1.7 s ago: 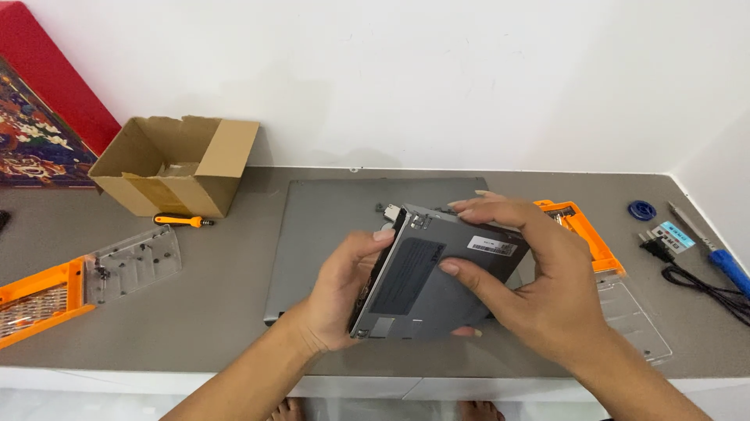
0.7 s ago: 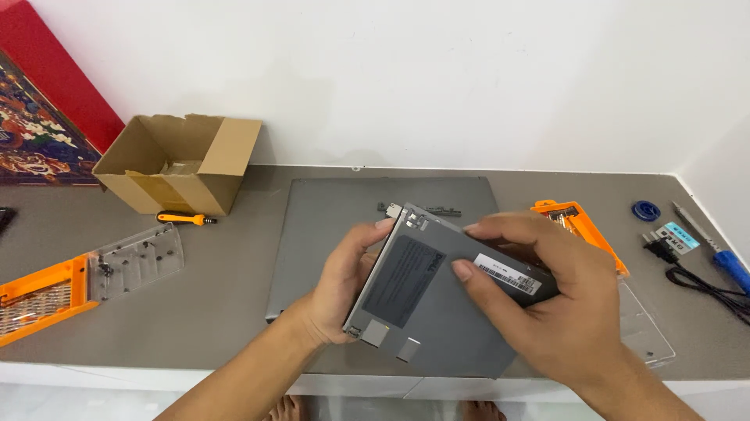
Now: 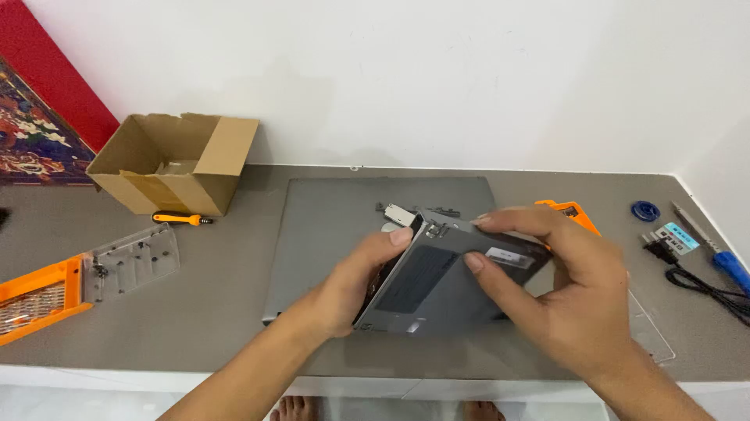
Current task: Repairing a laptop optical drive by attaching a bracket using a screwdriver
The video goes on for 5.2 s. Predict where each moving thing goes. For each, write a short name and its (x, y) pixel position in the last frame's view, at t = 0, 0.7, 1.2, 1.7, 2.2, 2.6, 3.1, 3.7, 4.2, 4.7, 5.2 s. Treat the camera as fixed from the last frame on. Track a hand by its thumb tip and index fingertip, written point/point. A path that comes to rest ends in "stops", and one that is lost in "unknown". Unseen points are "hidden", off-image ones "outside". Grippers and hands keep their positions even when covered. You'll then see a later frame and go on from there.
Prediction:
grey and silver optical drive: (449, 278) (463, 244) (467, 251) (466, 249) (338, 153) (308, 176) (382, 238) (488, 234) (422, 175) (431, 170) (432, 170)
orange and black screwdriver: hidden hidden (394, 258) (394, 258) (394, 258) (393, 264) (564, 242) (634, 252) (540, 265) (488, 249) (489, 251)
left hand: (405, 232)/(442, 264) (422, 245)/(395, 250) (398, 262)/(441, 241) (389, 264)/(446, 246) (311, 171)/(294, 156) (287, 166)/(266, 146) (350, 279)/(371, 247) (474, 311)/(436, 168) (406, 168)/(409, 161) (416, 162)/(443, 175) (420, 162)/(433, 165)
right hand: (475, 256)/(487, 228) (481, 245)/(507, 213) (470, 269)/(507, 241) (477, 265)/(507, 250) (441, 256)/(442, 229) (392, 265)/(378, 252) (529, 239)/(530, 231) (544, 243)/(557, 254) (526, 237)/(493, 219) (485, 267)/(454, 241) (488, 261)/(453, 244)

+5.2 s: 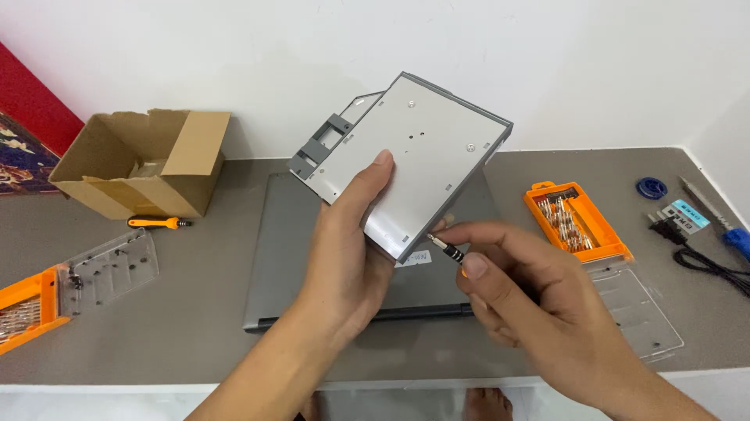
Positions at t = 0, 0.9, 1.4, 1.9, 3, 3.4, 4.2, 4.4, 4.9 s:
grey and silver optical drive: (405, 164) (405, 164) (400, 163) (395, 164) (383, 161) stops
orange and black screwdriver: (462, 262) (473, 266) (464, 268) (489, 290) (450, 270) (448, 268) (459, 272) (469, 273) (451, 275)
left hand: (389, 156)/(407, 157) (389, 156)/(415, 158) (383, 156)/(401, 151) (376, 154)/(408, 157) (365, 159)/(371, 136) (366, 159)/(366, 139) (372, 162)/(383, 149) (375, 160)/(382, 138) (375, 161)/(395, 164)
right hand: (472, 262)/(435, 243) (481, 251)/(435, 240) (480, 250)/(432, 240) (511, 262)/(454, 259) (465, 258)/(424, 240) (460, 260)/(424, 240) (460, 246)/(421, 251) (462, 240)/(418, 263) (451, 247)/(405, 267)

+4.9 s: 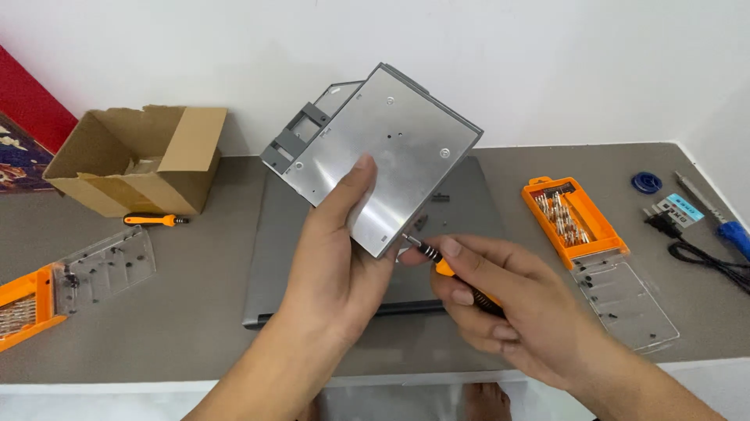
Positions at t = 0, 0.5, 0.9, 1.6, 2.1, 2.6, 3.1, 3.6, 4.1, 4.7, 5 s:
grey and silver optical drive: (376, 158) (347, 133) (384, 93) (413, 83) (414, 86) (411, 80) (404, 73) (417, 79) (409, 86) (411, 88) (412, 93)
orange and black screwdriver: (449, 269) (419, 265) (449, 235) (456, 230) (453, 232) (438, 200) (444, 201) (472, 237) (446, 204) (478, 235) (469, 237)
left hand: (372, 156)/(392, 160) (267, 112)/(338, 100) (340, 48)/(364, 56) (337, 28)/(343, 5) (335, 31)/(346, 11) (328, 16)/outside (321, 1)/outside outside (338, 23)/(324, 1) (336, 34)/(343, 15) (339, 36)/(335, 13)
right hand: (448, 242)/(402, 263) (417, 235)/(372, 254) (446, 202)/(400, 207) (454, 208)/(418, 178) (454, 212)/(417, 168) (449, 213)/(417, 165) (453, 213)/(411, 196) (466, 208)/(418, 224) (456, 208)/(414, 222) (454, 225)/(430, 217) (458, 226)/(448, 205)

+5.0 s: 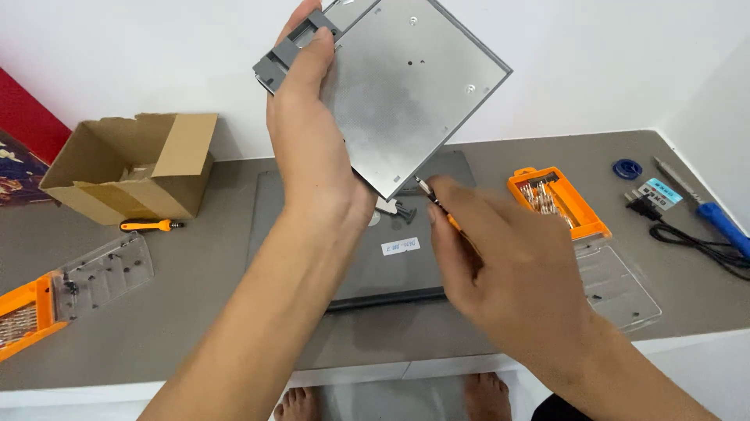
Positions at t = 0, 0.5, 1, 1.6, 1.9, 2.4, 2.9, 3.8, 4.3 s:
grey and silver optical drive: (393, 89) (381, 76) (385, 79) (381, 94) (383, 90) (380, 109) (368, 101) (375, 96) (379, 95)
orange and black screwdriver: (452, 221) (443, 205) (452, 219) (469, 229) (459, 226) (461, 220) (461, 227) (469, 225) (467, 230)
left hand: (321, 39)/(318, 17) (306, 28)/(304, 3) (307, 17)/outside (312, 40)/(303, 11) (315, 42)/(301, 16) (311, 76)/(306, 48) (289, 64)/(287, 42) (295, 58)/(292, 30) (295, 54)/(296, 26)
right hand: (441, 212)/(432, 192) (459, 205)/(424, 180) (462, 194)/(410, 208) (442, 217)/(420, 204) (440, 218)/(430, 195) (440, 208)/(431, 190) (449, 217)/(436, 186) (445, 208)/(446, 201) (443, 203)/(448, 212)

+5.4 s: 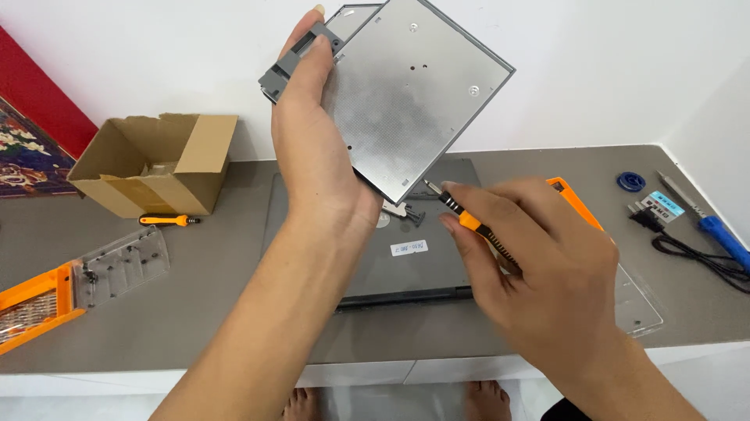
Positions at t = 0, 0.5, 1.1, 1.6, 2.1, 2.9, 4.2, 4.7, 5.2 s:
grey and silver optical drive: (396, 94) (401, 97) (400, 89) (347, 166) (331, 226) stops
orange and black screwdriver: (475, 225) (471, 224) (487, 221) (469, 232) (443, 227) (453, 241) (454, 246) stops
left hand: (320, 48)/(318, 20) (326, 47)/(327, 22) (316, 41)/(321, 17) (292, 111)/(296, 91) (290, 176)/(297, 162) stops
right hand: (455, 207)/(451, 195) (465, 193)/(458, 206) (461, 206)/(464, 199) (464, 228)/(457, 198) (453, 220)/(440, 182) (470, 227)/(462, 191) (471, 231)/(460, 194) (468, 234)/(456, 184) (467, 235)/(448, 193)

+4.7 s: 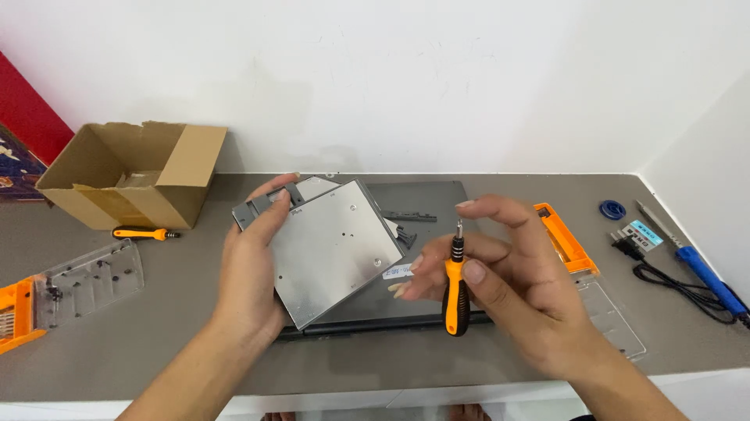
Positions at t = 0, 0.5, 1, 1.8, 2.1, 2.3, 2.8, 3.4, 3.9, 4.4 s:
grey and silver optical drive: (325, 251) (325, 252) (328, 251) (330, 239) (328, 221) (344, 226) (371, 233) (386, 235) (395, 241) (392, 220)
orange and black screwdriver: (455, 281) (455, 283) (454, 290) (458, 218) (445, 223) (450, 227) hidden hidden hidden (444, 256)
left hand: (283, 196)/(292, 180) (286, 197)/(293, 179) (288, 196)/(295, 179) (265, 179)/(293, 167) (238, 168)/(290, 150) (253, 165)/(309, 151) (274, 173)/(336, 160) (281, 200)/(320, 182) (302, 223)/(326, 191) (341, 250)/(355, 205)
right hand: (473, 269)/(462, 217) (472, 271)/(453, 226) (464, 290)/(450, 256) (448, 229)/(444, 201) (442, 229)/(440, 217) (442, 233)/(450, 218) (423, 204)/(415, 203) (435, 184)/(419, 188) (459, 202)/(441, 200) (372, 269)/(403, 163)

